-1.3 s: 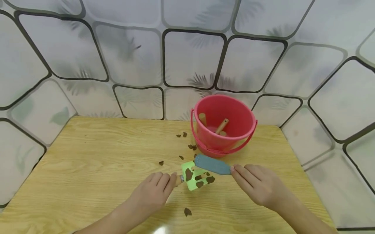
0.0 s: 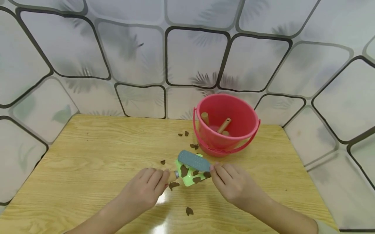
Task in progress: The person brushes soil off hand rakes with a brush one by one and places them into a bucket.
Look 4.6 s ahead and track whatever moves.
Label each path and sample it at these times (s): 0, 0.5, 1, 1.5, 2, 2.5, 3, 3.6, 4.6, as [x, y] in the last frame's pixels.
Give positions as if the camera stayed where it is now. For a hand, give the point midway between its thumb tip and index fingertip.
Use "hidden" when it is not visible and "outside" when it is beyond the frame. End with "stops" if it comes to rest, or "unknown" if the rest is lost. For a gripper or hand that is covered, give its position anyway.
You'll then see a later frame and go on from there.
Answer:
green hand rake with wooden handle: [182, 173] [178, 177] [169, 177] [180, 177] [179, 178] [174, 175] [179, 174] [175, 177] [174, 173]
blue-gray brush: [208, 168] [208, 167] [221, 158] [205, 171] [203, 171] [215, 160] [203, 172] [206, 169] [201, 170]
left hand: [167, 175] [163, 180] [155, 182] [167, 179] [165, 180] [160, 177] [165, 177] [161, 180] [161, 178]
right hand: [213, 169] [211, 168] [223, 161] [210, 175] [207, 172] [220, 165] [208, 175] [209, 172] [206, 171]

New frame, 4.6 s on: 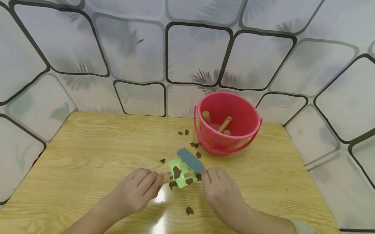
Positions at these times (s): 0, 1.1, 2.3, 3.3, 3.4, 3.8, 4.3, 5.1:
green hand rake with wooden handle: [175, 174] [171, 170] [179, 175] [171, 173] [171, 172] [168, 174] [165, 173] [166, 169]
blue-gray brush: [203, 170] [209, 177] [185, 152] [196, 176] [195, 173] [197, 166] [212, 158] [198, 187]
left hand: [162, 179] [156, 174] [165, 181] [158, 176] [157, 177] [153, 179] [150, 179] [153, 176]
right hand: [208, 172] [213, 178] [193, 159] [202, 177] [200, 176] [204, 167] [217, 161] [203, 188]

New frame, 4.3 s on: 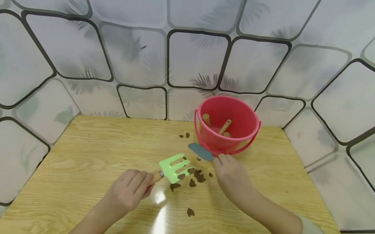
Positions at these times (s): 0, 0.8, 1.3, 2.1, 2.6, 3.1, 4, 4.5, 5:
green hand rake with wooden handle: [166, 172] [167, 167] [167, 168] [168, 167] [167, 163] [168, 168] stops
blue-gray brush: [212, 158] [198, 185] [201, 181] [219, 168] [201, 178] [200, 179] [211, 164] [197, 177] [195, 175]
left hand: [151, 178] [154, 174] [152, 175] [154, 175] [155, 171] [156, 174] [154, 173] [161, 173] [156, 175]
right hand: [217, 161] [203, 186] [204, 182] [223, 170] [205, 178] [204, 180] [215, 166] [202, 179] [200, 176]

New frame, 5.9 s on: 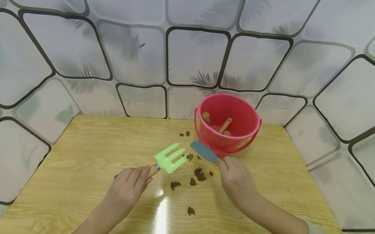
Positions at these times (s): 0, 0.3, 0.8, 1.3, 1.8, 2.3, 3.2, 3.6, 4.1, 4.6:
green hand rake with wooden handle: [162, 164] [166, 165] [169, 168] [160, 168] [164, 171] [169, 182] [161, 187] [163, 187] [166, 188] [162, 187]
blue-gray brush: [216, 159] [207, 169] [194, 175] [210, 158] [209, 156] [196, 171] [220, 164] [218, 165] [205, 173] [211, 170]
left hand: [150, 172] [154, 172] [158, 174] [148, 177] [150, 181] [155, 188] [145, 192] [146, 190] [149, 190] [145, 191]
right hand: [220, 161] [211, 169] [199, 176] [214, 162] [212, 159] [199, 172] [223, 166] [223, 166] [209, 174] [215, 172]

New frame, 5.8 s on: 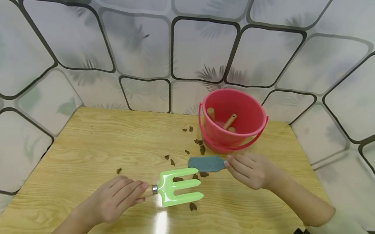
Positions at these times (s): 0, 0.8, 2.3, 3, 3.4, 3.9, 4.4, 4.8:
green hand rake with wooden handle: [163, 189] [165, 189] [163, 184] [166, 183] [164, 177] [166, 177] [167, 177] [168, 181]
blue-gray brush: [223, 164] [218, 173] [224, 159] [207, 169] [209, 160] [214, 152] [205, 170] [203, 166]
left hand: [146, 190] [148, 190] [146, 188] [149, 186] [146, 183] [149, 180] [151, 180] [151, 185]
right hand: [228, 164] [222, 174] [227, 163] [210, 171] [214, 163] [216, 156] [209, 172] [207, 167]

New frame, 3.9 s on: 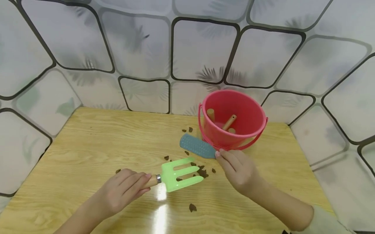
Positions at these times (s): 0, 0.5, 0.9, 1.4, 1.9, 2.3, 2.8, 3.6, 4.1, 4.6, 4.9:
green hand rake with wooden handle: [166, 177] [167, 178] [168, 182] [172, 188] [171, 183] [169, 183] [172, 184] [169, 167] [178, 177] [176, 180] [174, 180]
blue-gray brush: [214, 153] [205, 171] [203, 166] [211, 149] [211, 171] [208, 179] [219, 150] [226, 148] [211, 163] [196, 181] [193, 181]
left hand: [149, 181] [151, 181] [151, 186] [155, 191] [155, 186] [154, 185] [156, 187] [159, 178] [174, 191] [176, 190] [174, 194]
right hand: [216, 157] [209, 173] [207, 168] [212, 152] [216, 173] [213, 179] [220, 153] [228, 151] [213, 165] [200, 179] [197, 181]

